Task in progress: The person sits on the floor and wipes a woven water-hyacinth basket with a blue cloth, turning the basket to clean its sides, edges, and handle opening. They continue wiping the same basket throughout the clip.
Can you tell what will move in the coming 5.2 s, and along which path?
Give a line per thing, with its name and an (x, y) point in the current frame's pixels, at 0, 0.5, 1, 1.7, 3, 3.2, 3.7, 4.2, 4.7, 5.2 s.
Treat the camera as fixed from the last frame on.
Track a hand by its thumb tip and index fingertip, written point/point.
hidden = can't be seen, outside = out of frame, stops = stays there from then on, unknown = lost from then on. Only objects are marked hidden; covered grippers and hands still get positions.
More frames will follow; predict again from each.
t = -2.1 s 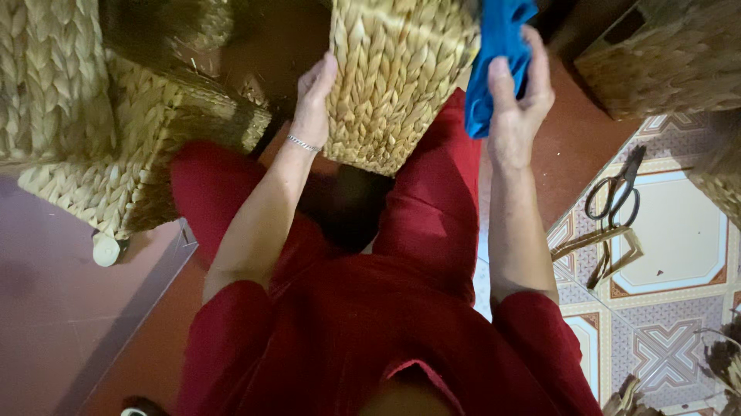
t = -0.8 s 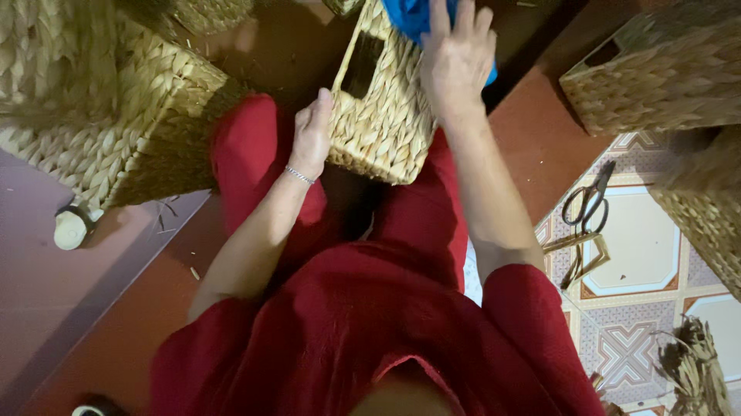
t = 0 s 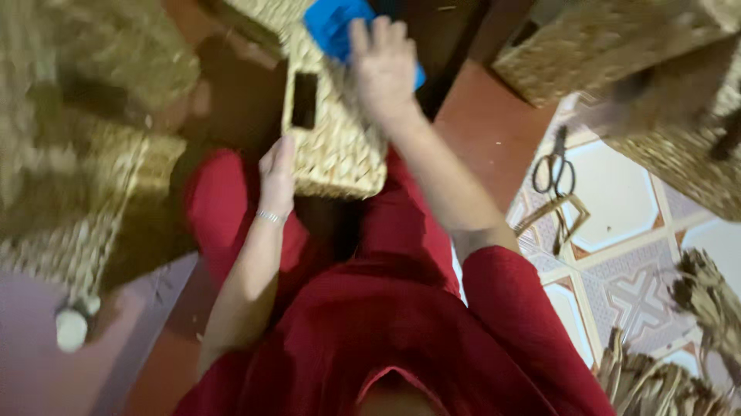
woven water-hyacinth basket: (336, 116) (333, 113) (333, 121) (342, 115) (351, 97) (350, 90) (342, 107) (353, 96) stops
blue cloth: (347, 32) (329, 158) (353, 44) (363, 35) (346, 119) (338, 164) (364, 26) (350, 132) (353, 65) (329, 85)
left hand: (286, 139)/(304, 137) (272, 147)/(296, 147) (281, 147)/(297, 147) (287, 136)/(301, 151) (292, 127)/(313, 133) (295, 130)/(315, 136) stops
right hand: (358, 52)/(360, 24) (348, 189)/(339, 163) (356, 74)/(359, 45) (373, 71)/(372, 40) (364, 153)/(354, 125) (361, 192)/(348, 166) (366, 63)/(371, 25) (372, 159)/(363, 132) (357, 102)/(360, 67) (347, 111)/(341, 81)

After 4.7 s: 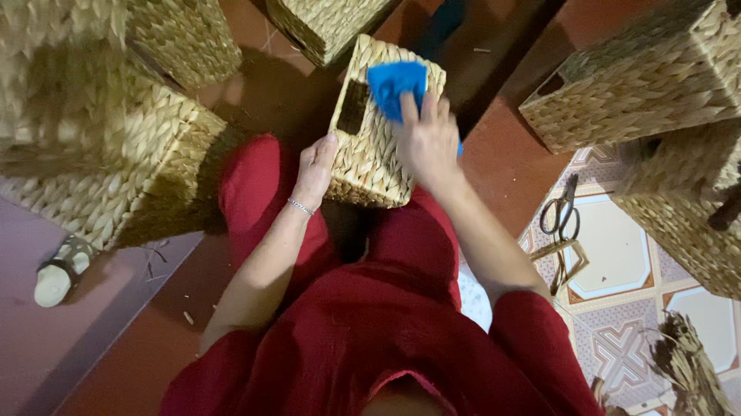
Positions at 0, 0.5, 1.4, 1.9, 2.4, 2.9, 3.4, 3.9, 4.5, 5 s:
blue cloth: (399, 90) (374, 104) (388, 111) (396, 124) (405, 75) (386, 167) (414, 55) (379, 169) (358, 136) (392, 49)
left hand: (332, 137)/(345, 147) (332, 139)/(347, 150) (336, 139)/(351, 145) (334, 138)/(346, 152) (332, 134)/(342, 151) (330, 139)/(344, 151) (327, 137)/(343, 148) (324, 136)/(343, 152) (311, 133)/(336, 151) (321, 135)/(341, 143)
right hand: (395, 123)/(405, 93) (385, 130)/(387, 103) (400, 139)/(403, 114) (397, 157)/(405, 125) (408, 105)/(416, 75) (398, 203)/(397, 172) (411, 86)/(421, 56) (395, 205)/(391, 174) (376, 169)/(371, 146) (395, 69)/(398, 44)

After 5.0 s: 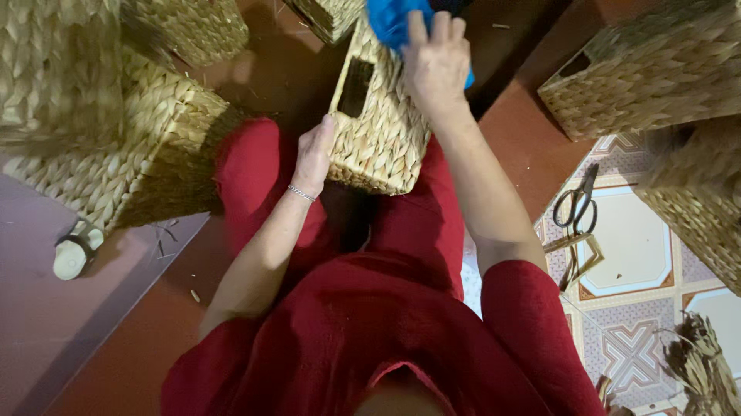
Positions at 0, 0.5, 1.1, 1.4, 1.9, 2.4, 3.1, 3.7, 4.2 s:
woven water-hyacinth basket: (382, 106) (392, 91) (381, 109) (387, 94) (367, 121) (357, 146) (351, 173) (360, 108) (361, 125)
blue cloth: (403, 23) (379, 170) (414, 49) (378, 165) (424, 57) (395, 128) (363, 211) (409, 162) (339, 180)
left hand: (326, 117)/(348, 126) (330, 117)/(344, 138) (327, 125)/(344, 132) (327, 121)/(343, 124) (311, 147)/(326, 145) (300, 176)/(312, 171) (312, 90)/(313, 103) (301, 115)/(303, 120) (295, 170)/(302, 177)
right hand: (405, 45)/(410, 17) (392, 201)/(392, 172) (410, 84)/(424, 53) (392, 202)/(388, 170) (425, 90)/(440, 57) (397, 169)/(406, 137) (381, 243)/(387, 215) (416, 194)/(428, 169) (361, 208)/(351, 180)

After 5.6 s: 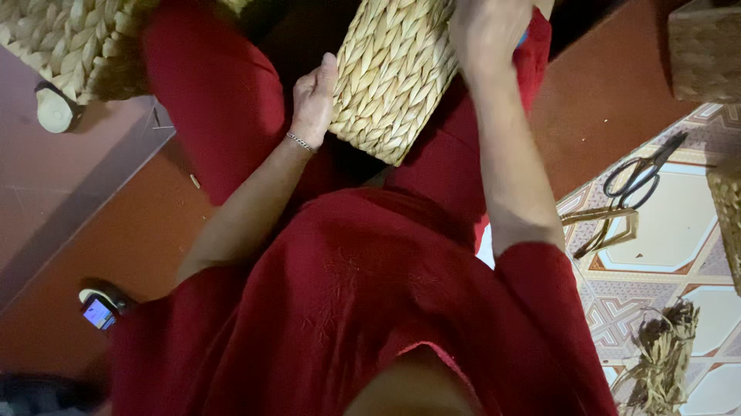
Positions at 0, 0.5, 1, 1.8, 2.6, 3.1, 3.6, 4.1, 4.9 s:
woven water-hyacinth basket: (391, 67) (396, 71) (390, 68) (404, 40) (415, 20) (428, 20) (411, 32) (421, 18) (421, 29)
blue cloth: hidden (385, 49) (453, 2) hidden outside (380, 94) outside (367, 125) (389, 53)
left hand: (329, 57)/(350, 68) (328, 57)/(345, 72) (331, 58)/(349, 67) (337, 52)/(351, 63) (342, 46)/(354, 57) (342, 49)/(355, 63) (338, 48)/(352, 59) (330, 46)/(348, 63) (330, 47)/(352, 57)

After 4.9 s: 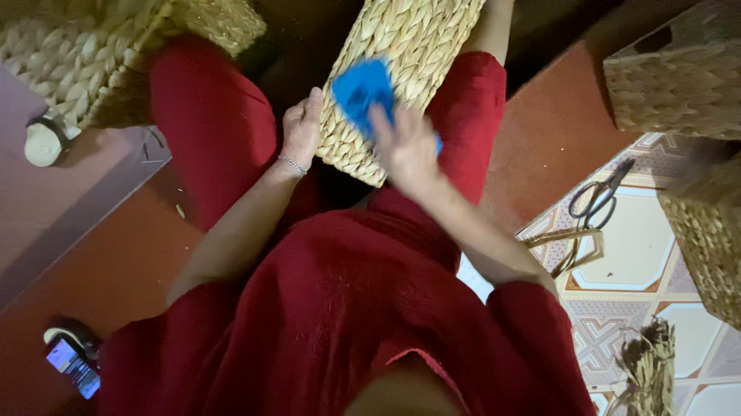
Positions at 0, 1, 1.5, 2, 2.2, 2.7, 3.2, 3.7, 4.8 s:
woven water-hyacinth basket: (396, 79) (393, 82) (378, 85) (395, 72) (391, 77) (388, 81) (394, 78) (387, 84) (366, 105)
blue cloth: (368, 97) (393, 114) (439, 26) (360, 151) (360, 138) (388, 42) (400, 60) (420, 53) (398, 151)
left hand: (315, 92)/(335, 101) (317, 94)/(333, 102) (313, 91)/(328, 100) (315, 89)/(332, 100) (313, 87)/(332, 97) (306, 84)/(331, 96) (319, 93)/(335, 102) (316, 98)/(333, 106) (307, 101)/(312, 115)
right hand: (390, 126)/(381, 101) (403, 149)/(400, 119) (445, 50)/(454, 15) (384, 176)/(371, 152) (393, 159)/(375, 139) (404, 82)/(398, 52) (427, 85)/(416, 69) (426, 91)/(430, 56) (400, 171)/(414, 150)

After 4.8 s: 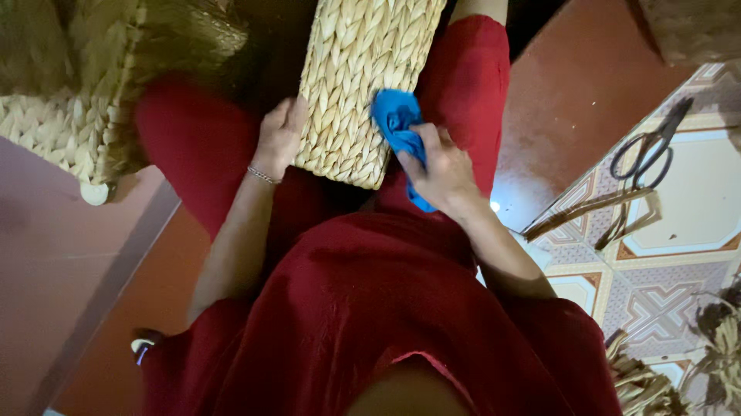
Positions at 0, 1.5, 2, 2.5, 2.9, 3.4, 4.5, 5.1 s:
woven water-hyacinth basket: (365, 83) (392, 24) (417, 17) (399, 23) (415, 6) (404, 15) outside outside
blue cloth: (401, 129) (494, 111) (390, 61) outside (399, 59) outside outside hidden
left hand: (300, 94)/(312, 106) (305, 56)/(327, 27) (338, 37)/(358, 48) (327, 27)/(352, 33) (336, 27)/(368, 34) (333, 21)/(364, 34) (322, 8)/(363, 28) (344, 7)/(357, 38)
right hand: (407, 150)/(419, 125) (493, 123)/(516, 89) (427, 96)/(406, 51) outside (434, 96)/(418, 52) outside (427, 2)/outside unknown

